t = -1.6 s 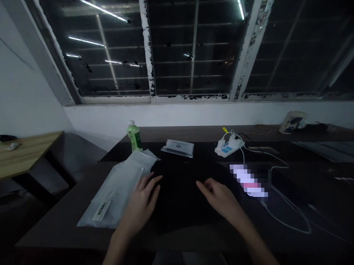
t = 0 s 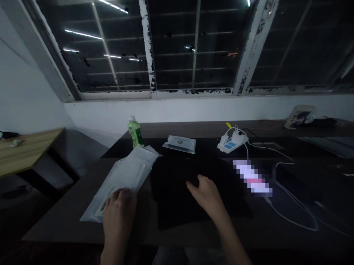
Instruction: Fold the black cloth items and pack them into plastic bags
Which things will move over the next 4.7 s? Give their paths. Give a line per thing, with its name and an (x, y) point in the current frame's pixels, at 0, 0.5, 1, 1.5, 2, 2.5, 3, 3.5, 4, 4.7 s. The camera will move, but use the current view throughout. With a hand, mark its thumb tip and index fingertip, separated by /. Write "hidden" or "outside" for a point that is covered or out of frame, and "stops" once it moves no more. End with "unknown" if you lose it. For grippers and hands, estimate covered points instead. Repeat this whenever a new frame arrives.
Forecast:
black cloth: (180, 190) (186, 190) (191, 188) (189, 188) (189, 188) (189, 186) (190, 184) (190, 182) (188, 177) (186, 172)
translucent plastic bag with barcode: (119, 183) (135, 167) (195, 164) (191, 167) (193, 169) (191, 168) (190, 166) (189, 165) (192, 164) (188, 164)
left hand: (132, 196)/(134, 195) (136, 170)/(137, 163) (177, 186)/(195, 165) (176, 183)/(194, 173) (168, 188)/(181, 179) (171, 189)/(184, 181) (182, 197)/(185, 176) (180, 186)/(187, 174) (175, 182)/(182, 174) (171, 174)/(179, 170)
right hand: (188, 180)/(191, 186) (200, 193)/(198, 195) (204, 188)/(199, 190) (199, 179)/(190, 174) (203, 189)/(191, 176) (204, 177)/(204, 173) (205, 179)/(198, 174) (204, 187)/(194, 180) (198, 183)/(193, 176) (202, 176)/(194, 170)

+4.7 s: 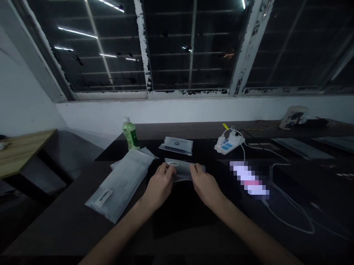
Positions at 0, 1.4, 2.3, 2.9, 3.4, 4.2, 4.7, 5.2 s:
black cloth: (183, 177) (181, 181) (180, 175) (178, 174) (178, 174) (191, 179) (184, 174) (190, 134)
translucent plastic bag with barcode: (184, 169) (180, 176) (180, 172) (178, 172) (178, 172) (191, 178) (184, 173) (189, 134)
left hand: (167, 179)/(175, 174) (162, 188)/(167, 185) (196, 189)/(202, 180) (195, 185)/(198, 183) (200, 191)/(201, 189) (162, 186)/(165, 187) (163, 194)/(162, 176) (163, 199)/(162, 179)
right hand: (199, 180)/(190, 174) (204, 182)/(197, 174) (208, 187)/(205, 194) (208, 187)/(201, 184) (209, 190)/(202, 193) (222, 177)/(219, 177) (195, 168)/(193, 168) (203, 160)/(201, 158)

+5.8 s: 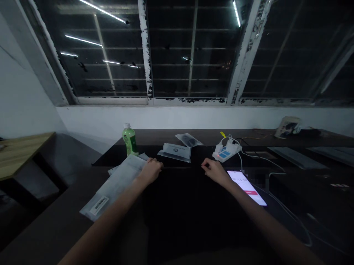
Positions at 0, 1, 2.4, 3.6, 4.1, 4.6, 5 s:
black cloth: (184, 195) (186, 198) (182, 203) (178, 205) (178, 205) (185, 207) (181, 207)
translucent plastic bag with barcode: (114, 187) (114, 187) (114, 187) (118, 189) (121, 183) (183, 174) (183, 179)
left hand: (161, 167)/(163, 168) (195, 223)/(199, 206) (151, 225)/(155, 214) (129, 213)/(129, 205) (117, 201)/(120, 197) (171, 182)/(180, 175) (166, 205)/(187, 189)
right hand: (204, 166)/(202, 168) (210, 199)/(201, 192) (206, 189)/(203, 186) (188, 200)/(192, 191) (188, 198)/(188, 194) (197, 221)/(196, 218) (190, 196)/(186, 198)

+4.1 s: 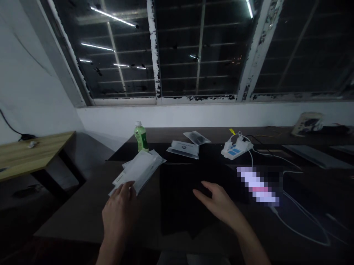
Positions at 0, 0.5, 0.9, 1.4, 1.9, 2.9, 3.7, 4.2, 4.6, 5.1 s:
black cloth: (187, 195) (193, 196) (190, 196) (190, 196) (190, 196) (196, 197) (196, 192) (190, 188) (189, 186) (190, 183)
translucent plastic bag with barcode: (134, 174) (192, 168) (192, 173) (193, 172) (198, 176) (197, 176) (195, 171) (190, 173) stops
left hand: (132, 188)/(134, 185) (180, 174)/(189, 168) (175, 194)/(195, 181) (172, 195)/(193, 178) (177, 191)/(193, 182) (183, 192)/(186, 190) (182, 188)/(187, 188) (176, 188)/(179, 191) (178, 189)/(180, 191) (184, 194)/(184, 184)
right hand: (196, 189)/(196, 186) (205, 209)/(203, 208) (198, 188)/(194, 189) (196, 191)/(192, 189) unknown

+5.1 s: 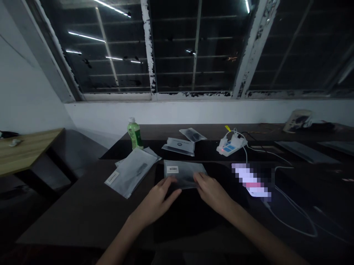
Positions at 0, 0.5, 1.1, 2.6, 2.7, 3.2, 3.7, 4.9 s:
black cloth: (186, 182) (187, 179) (188, 177) (191, 186) (191, 185) (187, 185) (197, 184) (192, 147)
translucent plastic bag with barcode: (185, 174) (186, 173) (187, 172) (190, 182) (190, 181) (186, 182) (197, 182) (192, 147)
left hand: (179, 194)/(179, 183) (179, 195)/(188, 189) (178, 196)/(190, 192) (178, 194)/(184, 178) (177, 190)/(185, 180) (207, 202)/(210, 197) (171, 190)/(175, 189) (170, 193)/(166, 192)
right hand: (201, 185)/(194, 183) (200, 193)/(191, 186) (213, 192)/(200, 193) (219, 202)/(206, 185) (221, 199)/(209, 190) (221, 205)/(208, 197) (230, 193)/(223, 192) (203, 154)/(204, 150)

